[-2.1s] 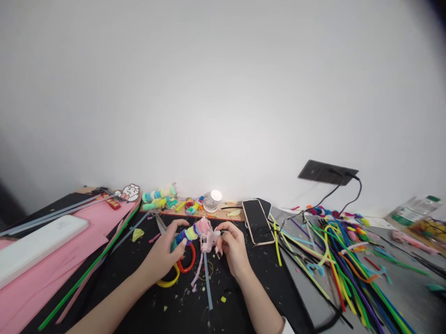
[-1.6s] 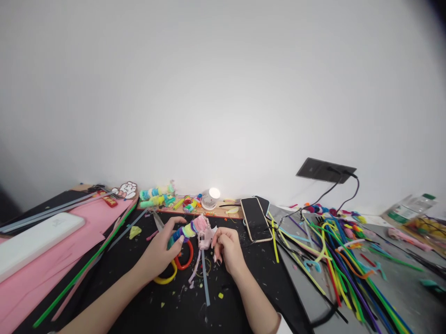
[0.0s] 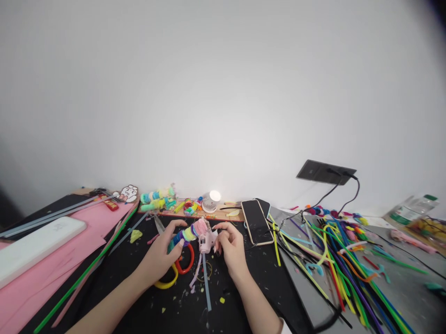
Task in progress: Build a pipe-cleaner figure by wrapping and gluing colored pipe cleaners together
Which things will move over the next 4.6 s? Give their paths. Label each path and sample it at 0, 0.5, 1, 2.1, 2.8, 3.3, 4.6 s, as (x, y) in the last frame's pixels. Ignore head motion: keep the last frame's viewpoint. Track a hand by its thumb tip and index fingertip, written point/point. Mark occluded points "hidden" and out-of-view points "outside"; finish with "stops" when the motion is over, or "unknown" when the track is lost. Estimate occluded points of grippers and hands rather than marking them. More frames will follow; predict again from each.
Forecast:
right hand: (219, 234)/(214, 229) (219, 240)/(214, 241) (220, 244)/(215, 248) (219, 242)/(214, 246) (216, 235)/(213, 230) (217, 235)/(211, 229) (215, 235)/(212, 239)

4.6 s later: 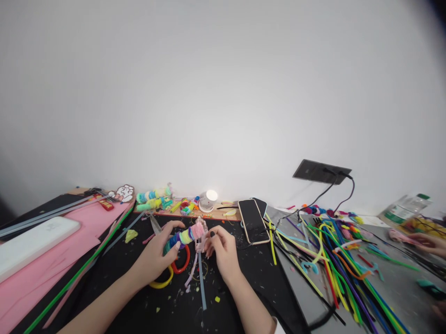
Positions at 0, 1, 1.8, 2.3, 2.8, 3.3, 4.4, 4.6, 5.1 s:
left hand: (178, 241)/(183, 229) (182, 249)/(190, 235) (181, 246)/(190, 230) (179, 242)/(187, 228) (178, 241)/(186, 227) (178, 241)/(187, 225) (179, 247)/(188, 229) (179, 248)/(188, 230) (179, 249)/(189, 233)
right hand: (211, 234)/(208, 239) (203, 235)/(204, 242) (205, 234)/(203, 241) (212, 230)/(212, 240) (209, 231)/(211, 247) (215, 228)/(213, 227) (197, 241)/(199, 236) (197, 242)/(199, 237) (199, 239)/(198, 237)

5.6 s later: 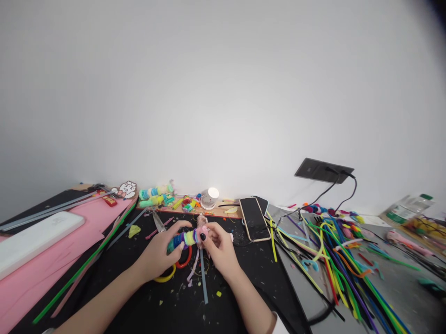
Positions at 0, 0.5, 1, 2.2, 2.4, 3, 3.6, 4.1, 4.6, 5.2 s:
multicolored striped pipe-cleaner figure: (188, 238) (189, 238) (189, 238) (189, 237) (189, 238) (189, 238) (183, 220) (182, 217) (179, 213) (174, 209)
left hand: (183, 242)/(192, 229) (183, 241)/(191, 225) (182, 241)/(191, 225) (184, 241)/(191, 224) (184, 241)/(191, 224) (182, 243)/(191, 225) (174, 226)/(179, 211) (180, 226)/(179, 209) (183, 222)/(178, 207) (180, 220)/(173, 208)
right hand: (201, 235)/(200, 232) (201, 234)/(201, 231) (201, 234)/(200, 232) (202, 233)/(201, 231) (202, 233)/(201, 230) (202, 235)/(200, 230) (220, 226)/(215, 230) (223, 226)/(219, 219) (221, 226)/(217, 229) (222, 227)/(217, 225)

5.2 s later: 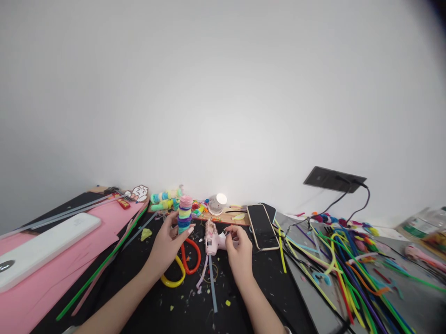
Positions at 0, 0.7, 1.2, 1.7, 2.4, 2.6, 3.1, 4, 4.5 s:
multicolored striped pipe-cleaner figure: (185, 215) (183, 213) (198, 227) (214, 225) (204, 229) (203, 230) (203, 230) (205, 232) (205, 233)
left hand: (191, 226)/(184, 213) (191, 226)/(182, 214) (201, 243)/(197, 221) (203, 244)/(202, 222) (195, 234)/(195, 215) (195, 235)/(195, 216) (195, 235)/(193, 216) (198, 239)/(196, 220) (198, 239)/(196, 222)
right hand: (231, 235)/(226, 232) (229, 233)/(226, 242) (208, 249)/(207, 235) (213, 243)/(213, 230) (213, 244)/(210, 228) (213, 245)/(209, 228) (213, 245)/(208, 230) (211, 242)/(210, 236) (212, 242)/(211, 236)

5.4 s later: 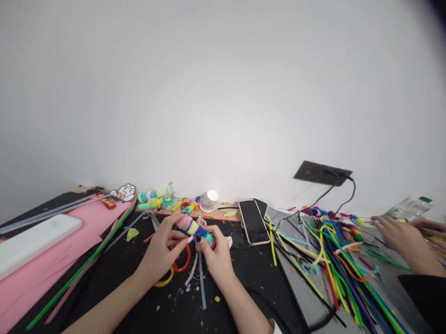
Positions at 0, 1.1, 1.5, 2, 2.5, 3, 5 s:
multicolored striped pipe-cleaner figure: (194, 229) (193, 229) (193, 229) (193, 229) (193, 229) (200, 224) (208, 217)
left hand: (187, 235)/(185, 217) (187, 235)/(184, 214) (188, 236)/(185, 216) (188, 236)/(186, 216) (186, 234)/(183, 213) (171, 219)/(173, 220) (178, 227)/(175, 234)
right hand: (201, 239)/(201, 233) (201, 239)/(199, 234) (201, 239)/(199, 235) (200, 238)/(198, 236) (196, 244)/(196, 238) (202, 238)/(203, 232) (210, 232)/(209, 225)

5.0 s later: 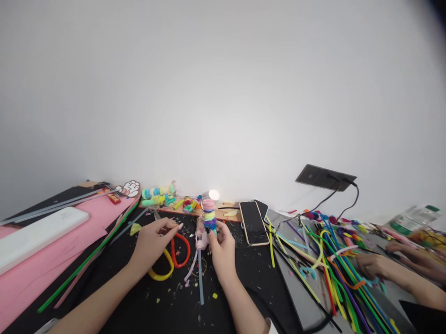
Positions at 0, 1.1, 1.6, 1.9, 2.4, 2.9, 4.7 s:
multicolored striped pipe-cleaner figure: (209, 216) (190, 231) (198, 222) (198, 225) (177, 218) (178, 213) (197, 248)
pink hot glue gun: (202, 238) (202, 238) (202, 238) (202, 238) (202, 238) (202, 236) (216, 232)
left hand: (180, 224)/(177, 231) (190, 252)/(187, 210) (194, 251)/(183, 206) (194, 242)/(190, 211) (187, 227)/(179, 211) (182, 222)/(178, 210) (189, 232)/(188, 238)
right hand: (210, 231)/(210, 224) (192, 243)/(192, 239) (201, 237)/(202, 230) (198, 243)/(207, 230) (210, 238)/(209, 228) (214, 248)/(210, 227) (202, 239)/(204, 223)

